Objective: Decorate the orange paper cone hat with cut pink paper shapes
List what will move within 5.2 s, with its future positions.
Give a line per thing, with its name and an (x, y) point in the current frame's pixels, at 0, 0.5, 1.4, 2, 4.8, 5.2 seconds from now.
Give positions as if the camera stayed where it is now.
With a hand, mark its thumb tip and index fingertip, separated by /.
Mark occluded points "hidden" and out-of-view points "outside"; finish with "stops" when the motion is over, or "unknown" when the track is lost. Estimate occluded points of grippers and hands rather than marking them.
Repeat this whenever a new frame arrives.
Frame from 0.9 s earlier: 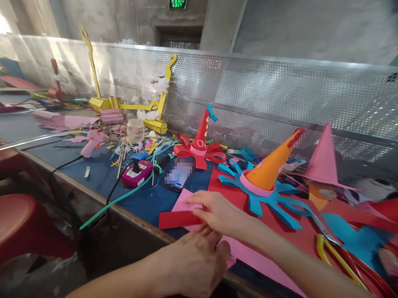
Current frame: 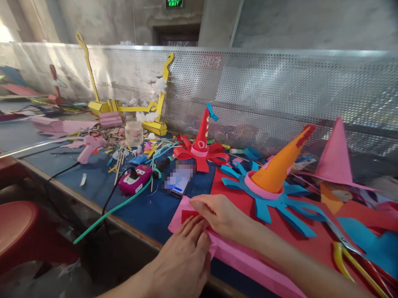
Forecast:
pink paper circle: (213, 251) (189, 240) (211, 247) (216, 262) (288, 157) (283, 166)
orange cone hat with blue petals: (271, 176) (271, 176) (271, 176) (271, 176) (287, 138) (279, 149)
large red paper sheet: (277, 236) (274, 232) (284, 243) (281, 246) hidden (270, 233)
large pink paper sheet: (233, 254) (239, 260) (240, 265) (239, 260) outside outside
red paper strip: (190, 216) (196, 218) (195, 218) (201, 221) hidden hidden
left hand: (208, 253)/(211, 236) (191, 236)/(199, 234) (205, 251)/(209, 247) (213, 262)/(215, 251) (297, 155)/(277, 158) (290, 167)/(277, 169)
right hand: (192, 202)/(195, 217) (215, 207)/(208, 213) (197, 196)/(197, 204) (185, 194)/(187, 191) unknown

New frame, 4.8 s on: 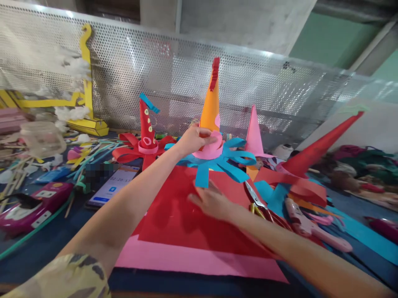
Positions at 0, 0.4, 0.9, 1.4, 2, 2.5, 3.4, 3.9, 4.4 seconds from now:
pink paper circle: (212, 142) (212, 150) (205, 169) (146, 255) (79, 266) (26, 286) outside (98, 250) (137, 231)
orange cone hat with blue petals: (210, 124) (208, 135) (205, 157) (203, 163) stops
large red paper sheet: hidden (205, 213) (214, 219) (214, 224) stops
left hand: (218, 139)/(205, 144) (215, 150)/(208, 154) (207, 170)/(199, 172) (143, 252)/(151, 246) (76, 265)/(83, 263) unknown

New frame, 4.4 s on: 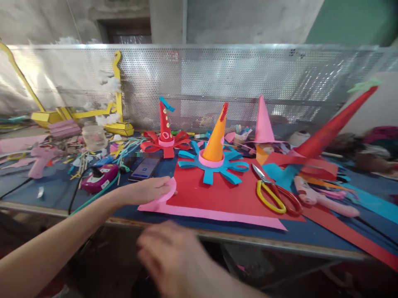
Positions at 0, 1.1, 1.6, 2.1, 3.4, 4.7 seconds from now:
pink paper circle: (167, 190) (179, 199) (160, 161) (182, 159) (198, 192) hidden
orange cone hat with blue petals: (214, 149) (214, 149) (214, 149) (214, 150) (212, 132) (214, 139)
left hand: (168, 187)/(172, 187) (170, 206)/(182, 199) (166, 161)/(169, 168) (188, 161)/(184, 161) (207, 199)/(209, 181) (193, 217)/(193, 218)
right hand: (135, 253)/(131, 246) (205, 230)/(205, 201) unknown

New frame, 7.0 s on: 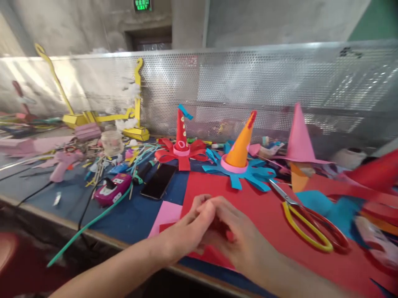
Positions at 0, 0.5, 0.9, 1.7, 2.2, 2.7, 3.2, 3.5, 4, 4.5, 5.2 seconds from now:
pink paper circle: hidden (217, 218) (217, 221) (215, 225) (216, 226) (215, 227) (214, 227) (213, 228) (213, 229) (214, 229) (216, 224)
left hand: (212, 202)/(220, 215) (172, 179)/(167, 167) (174, 177)/(170, 165) (157, 183)/(157, 183) (156, 169)/(157, 167) (168, 170)/(169, 158) (150, 188)/(152, 185) (151, 191)/(154, 188) (152, 188)/(157, 180) (148, 186)/(155, 178) (197, 213)/(200, 202)
right hand: (208, 230)/(206, 225) (232, 214)/(237, 225) (231, 216)/(236, 228) (228, 218)/(233, 229) (229, 219)/(234, 229) (227, 218)/(233, 228) (227, 219)/(233, 230) (227, 220)/(233, 230) (226, 220)/(233, 230) (227, 221)/(233, 231) (230, 216)/(234, 228)

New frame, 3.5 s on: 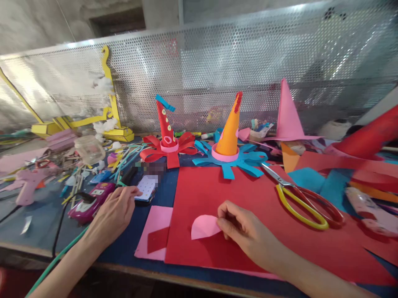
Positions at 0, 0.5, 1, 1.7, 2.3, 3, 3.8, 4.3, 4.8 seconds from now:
pink paper circle: (205, 228) (205, 229) (206, 229) (207, 225) (223, 210) (212, 190) (208, 194) (215, 192) (218, 204)
left hand: (135, 198)/(139, 193) (137, 193)/(143, 184) (132, 192)/(140, 181) (185, 216)/(189, 202) (229, 205)/(218, 214) (209, 175)/(214, 187) (210, 192)/(211, 188) (220, 199)/(215, 193) (212, 193)/(204, 203)
right hand: (219, 217)/(226, 227) (218, 217)/(226, 227) (219, 218)/(226, 228) (221, 214)/(226, 225) (232, 199)/(231, 206) (220, 193)/(215, 178) (225, 194)/(219, 194) (226, 192)/(225, 194) (222, 193)/(235, 208)

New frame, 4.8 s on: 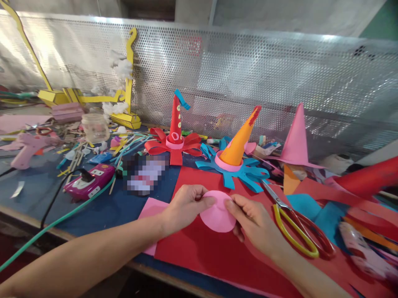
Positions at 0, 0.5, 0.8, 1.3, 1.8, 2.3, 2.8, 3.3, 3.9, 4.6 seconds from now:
pink paper circle: (218, 211) (220, 212) (222, 215) (236, 208) (222, 208) (223, 209) (209, 202) (214, 194) (233, 193) (244, 182)
scissors with yellow and red handles: (289, 214) (289, 214) (289, 214) (289, 214) (289, 214) (289, 214) (289, 217) (310, 236) (246, 232) (246, 232)
left hand: (216, 199)/(205, 207) (219, 208)/(215, 204) (219, 207)/(214, 210) (211, 208)/(220, 194) (219, 201)/(211, 212) (212, 187)/(215, 196) (214, 202)/(213, 194) (215, 193)/(219, 192) (228, 197)/(224, 191) (236, 187)/(239, 182)
right hand: (225, 201)/(234, 219) (232, 202)/(230, 217) (229, 202)/(228, 212) (243, 194)/(242, 205) (230, 207)/(229, 211) (233, 203)/(235, 219) (296, 224)/(293, 217) (324, 252)/(310, 228) (250, 207)/(243, 199) (247, 180)/(247, 183)

